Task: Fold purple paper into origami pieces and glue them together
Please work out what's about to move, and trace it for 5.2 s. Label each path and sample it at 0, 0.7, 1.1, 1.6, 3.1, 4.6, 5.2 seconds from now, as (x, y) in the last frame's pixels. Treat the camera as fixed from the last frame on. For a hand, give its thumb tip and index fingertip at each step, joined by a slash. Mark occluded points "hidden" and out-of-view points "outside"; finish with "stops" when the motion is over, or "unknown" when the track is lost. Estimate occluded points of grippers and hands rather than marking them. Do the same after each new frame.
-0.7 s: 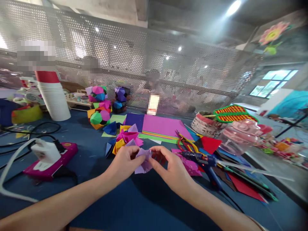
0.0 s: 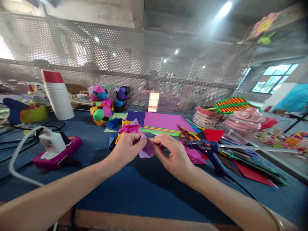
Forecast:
light purple origami piece: (147, 147) (147, 149) (149, 146) (142, 140) (145, 145) (146, 139) (144, 142)
left hand: (150, 139)/(149, 146) (153, 142)/(146, 148) (148, 140)/(146, 147) (141, 136)/(142, 140) (143, 139)/(145, 142) (152, 140)/(149, 131) (144, 129)/(145, 128)
right hand: (156, 144)/(150, 142) (155, 150)/(147, 148) (155, 139)/(153, 141) (145, 135)/(145, 137) (149, 138)/(148, 138) (154, 139)/(151, 136) (154, 140)/(150, 139)

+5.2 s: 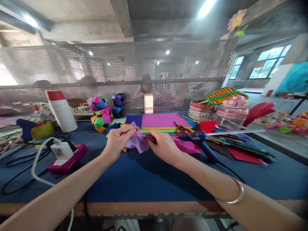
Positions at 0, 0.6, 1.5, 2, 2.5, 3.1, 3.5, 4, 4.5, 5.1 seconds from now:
light purple origami piece: (140, 142) (143, 141) (142, 144) (145, 137) (148, 134) (148, 131) (151, 128) (150, 131) (149, 133) (141, 145)
left hand: (138, 130)/(139, 129) (136, 128)/(137, 130) (143, 141)/(145, 139) (139, 132)/(138, 135) (142, 135)/(136, 139) (148, 143)/(145, 145) (150, 147)/(148, 151) (152, 154)/(139, 161) (160, 181)/(174, 183) (142, 143)/(145, 143)
right hand: (149, 139)/(146, 138) (150, 137)/(147, 137) (147, 140)/(143, 136) (152, 134)/(149, 131) (154, 132)/(152, 129) (156, 129)/(154, 126) (159, 126)/(157, 123) (157, 129)/(155, 126) (156, 130)/(154, 128) (146, 141)/(142, 138)

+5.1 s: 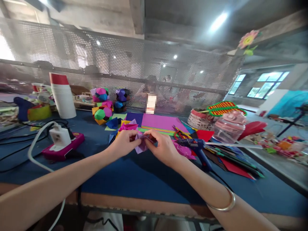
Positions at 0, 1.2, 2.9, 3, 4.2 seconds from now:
dark blue hot glue gun: (195, 144) (195, 144) (177, 127) (168, 125) (160, 146)
right hand: (147, 140)/(143, 136) (147, 135)/(151, 139) (170, 134)/(170, 133) (162, 131)/(163, 131) (154, 147)/(160, 150)

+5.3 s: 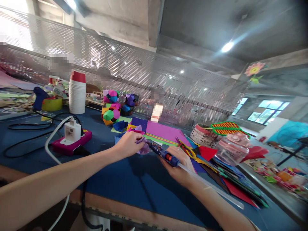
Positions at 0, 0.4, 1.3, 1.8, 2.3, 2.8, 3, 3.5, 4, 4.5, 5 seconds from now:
light purple origami piece: (143, 146) (144, 146) (145, 146) (146, 146) (149, 150) (149, 153) (150, 153) (150, 157) (149, 162) (148, 157) (148, 156)
dark blue hot glue gun: (166, 155) (166, 155) (187, 145) (195, 158) (198, 158) stops
right hand: (161, 156)/(166, 160) (162, 155)/(166, 160) (177, 149)/(177, 148) (191, 168)/(194, 165) (163, 152)/(162, 156) (156, 147)/(154, 151) (156, 148)/(155, 151) (157, 154)/(157, 156) (156, 161)/(157, 159) (154, 155)/(154, 158) (154, 155)/(153, 157)

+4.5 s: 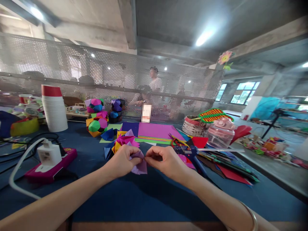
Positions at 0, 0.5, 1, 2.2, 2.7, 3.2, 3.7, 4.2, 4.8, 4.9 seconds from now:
light purple origami piece: (140, 163) (141, 162) (140, 161) (141, 158) (141, 161) (140, 160) (140, 160) (141, 165) (140, 153) (141, 155)
left hand: (141, 161)/(142, 164) (140, 159)/(140, 163) (141, 158)/(139, 163) (144, 159)/(140, 163) (146, 155)/(135, 162) (141, 162)/(141, 160) (144, 149)/(144, 149) (142, 158)/(151, 154) (140, 150)/(140, 148) (143, 152)/(143, 147)

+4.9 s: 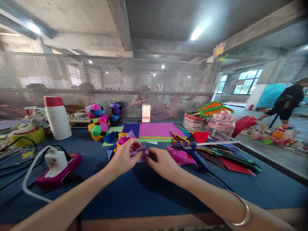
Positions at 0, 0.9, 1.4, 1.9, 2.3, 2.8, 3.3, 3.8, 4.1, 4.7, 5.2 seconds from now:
light purple origami piece: (141, 154) (147, 148) (147, 148) (147, 147) (148, 147) (147, 146) (149, 146) (148, 147) (145, 152) (142, 160) (144, 159)
left hand: (143, 151)/(143, 146) (143, 149)/(140, 151) (138, 141)/(135, 153) (154, 171)/(148, 179) (146, 154)/(149, 156) (151, 171)/(149, 174) (154, 170)/(149, 179) (152, 198)/(163, 218) (145, 151)/(144, 144) (146, 156)/(145, 156) (147, 155)/(144, 157)
right hand: (146, 157)/(148, 161) (153, 148)/(151, 149) (153, 148)/(153, 151) (155, 147)/(152, 149) (153, 149)/(152, 151) (154, 147)/(153, 148) (156, 146)/(155, 147) (156, 147)/(155, 149) (151, 151)/(150, 154) (147, 153)/(146, 155) (148, 148)/(146, 150)

